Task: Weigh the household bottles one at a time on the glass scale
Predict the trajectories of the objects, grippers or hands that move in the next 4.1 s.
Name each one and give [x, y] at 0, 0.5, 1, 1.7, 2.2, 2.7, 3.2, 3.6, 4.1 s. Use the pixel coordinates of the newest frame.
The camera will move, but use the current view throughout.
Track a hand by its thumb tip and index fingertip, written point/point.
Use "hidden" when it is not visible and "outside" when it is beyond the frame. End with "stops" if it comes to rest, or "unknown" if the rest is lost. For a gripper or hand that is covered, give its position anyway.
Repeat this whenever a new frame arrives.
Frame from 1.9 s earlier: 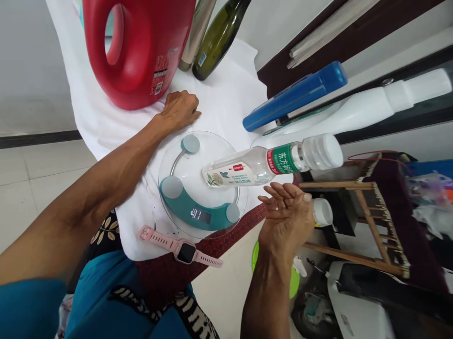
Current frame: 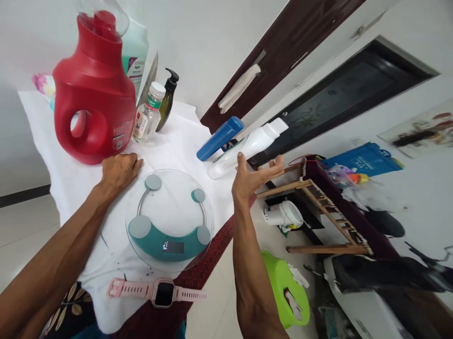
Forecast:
white detergent jug with green label: [246, 150] [249, 150] [259, 168] [238, 179] [242, 172] [238, 156] [233, 133] [188, 115] [179, 115]
right hand: [238, 153]/[275, 153] [242, 151]/[246, 156] [266, 169]/[262, 183] [248, 208]/[242, 232] unknown

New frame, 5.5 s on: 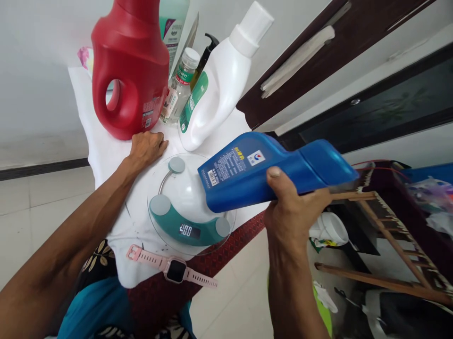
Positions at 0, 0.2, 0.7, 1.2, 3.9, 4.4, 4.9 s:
white detergent jug with green label: [218, 85] [218, 85] [218, 85] [218, 85] [218, 85] [224, 81] [274, 73]
blue shampoo bottle: hidden [252, 181] [164, 110] stops
left hand: [164, 143]/[159, 147] [164, 143]/[157, 146] [163, 143]/[158, 145] [163, 143]/[157, 145] [141, 179]/[135, 185] stops

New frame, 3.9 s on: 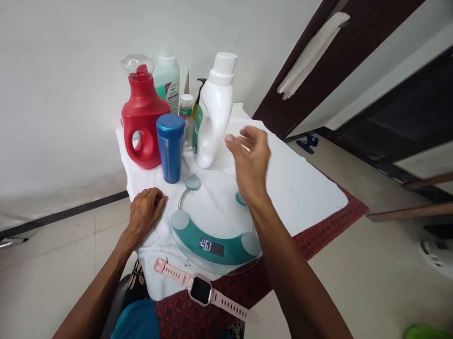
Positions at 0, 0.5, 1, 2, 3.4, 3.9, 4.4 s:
white detergent jug with green label: [213, 113] [216, 109] [245, 95] hidden [363, 132] [373, 149] [371, 146]
left hand: [164, 197]/[161, 203] [165, 196]/[161, 202] [165, 196]/[160, 201] [166, 201]/[161, 198] [185, 216]/[171, 189] [186, 216]/[173, 191] [186, 216]/[176, 193]
right hand: [224, 136]/[239, 132] [223, 105]/[215, 130] [285, 69]/[251, 109] unknown

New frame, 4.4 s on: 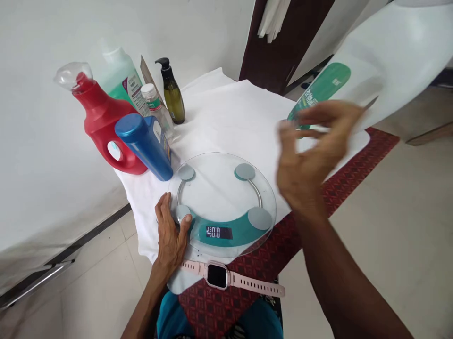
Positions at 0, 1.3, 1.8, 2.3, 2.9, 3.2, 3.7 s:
blue shampoo bottle: [147, 146] [208, 128] [226, 164] [221, 162] [200, 154] [253, 80] [287, 76]
left hand: [185, 213]/[170, 193] [184, 211]/[174, 195] [186, 211]/[174, 194] [194, 215]/[167, 188] [230, 169]/[200, 168] [282, 113]/[249, 105] [297, 97]/[278, 86]
right hand: [248, 132]/[275, 119] [173, 140]/[200, 127] [200, 180]/[223, 153] unknown

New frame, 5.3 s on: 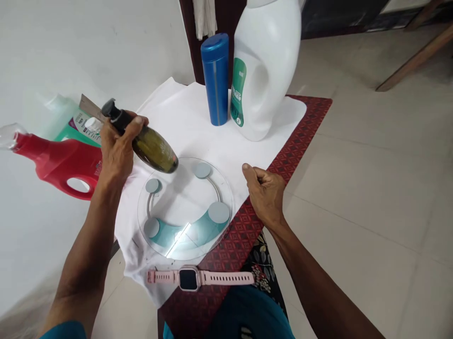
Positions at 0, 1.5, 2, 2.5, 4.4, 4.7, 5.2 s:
clear plastic bottle with white cap: [95, 128] [95, 128] [95, 128] [95, 128] [157, 183] [156, 185] [158, 179]
olive green pump bottle: [147, 142] [151, 173] [180, 97] [190, 91] stops
left hand: [140, 115]/[138, 122] [166, 181]/[151, 170] [200, 99]/[176, 96] [202, 99]/[187, 89] [168, 177]/[149, 161] [152, 188]/[136, 161] [168, 203]/[144, 171]
right hand: [244, 165]/[261, 188] [237, 159]/[252, 180] [241, 158]/[254, 179] [239, 160]/[255, 182] [236, 158]/[251, 182] stops

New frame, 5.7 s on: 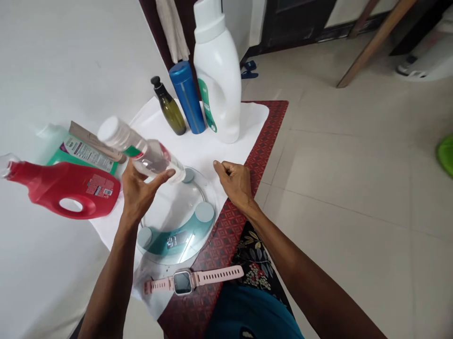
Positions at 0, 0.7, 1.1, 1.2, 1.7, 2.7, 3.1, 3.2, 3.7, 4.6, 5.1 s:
clear plastic bottle with white cap: [145, 153] [198, 116] stops
red detergent jug: [69, 189] [69, 189] [69, 189] [69, 189] [70, 191] [106, 196] [115, 198] [113, 198] [113, 198] [120, 127] [160, 115]
left hand: [176, 170]/[157, 162] [215, 127]/[194, 124] [123, 164]/[93, 156] [72, 184]/[25, 191] [69, 196]/[72, 211] [117, 214]/[110, 239] [113, 222]/[117, 231] [75, 241]/[98, 237] [89, 260]/[99, 234] [106, 124]/[117, 155] [151, 109]/[162, 136]
right hand: [214, 162]/[229, 179] [215, 161]/[230, 180] [214, 168]/[223, 184] [212, 170]/[221, 185] [208, 167]/[223, 184] [211, 163]/[228, 180] [213, 164]/[229, 181] [213, 164]/[229, 181] [214, 164]/[231, 182] [216, 161]/[232, 178] [217, 161]/[232, 178]

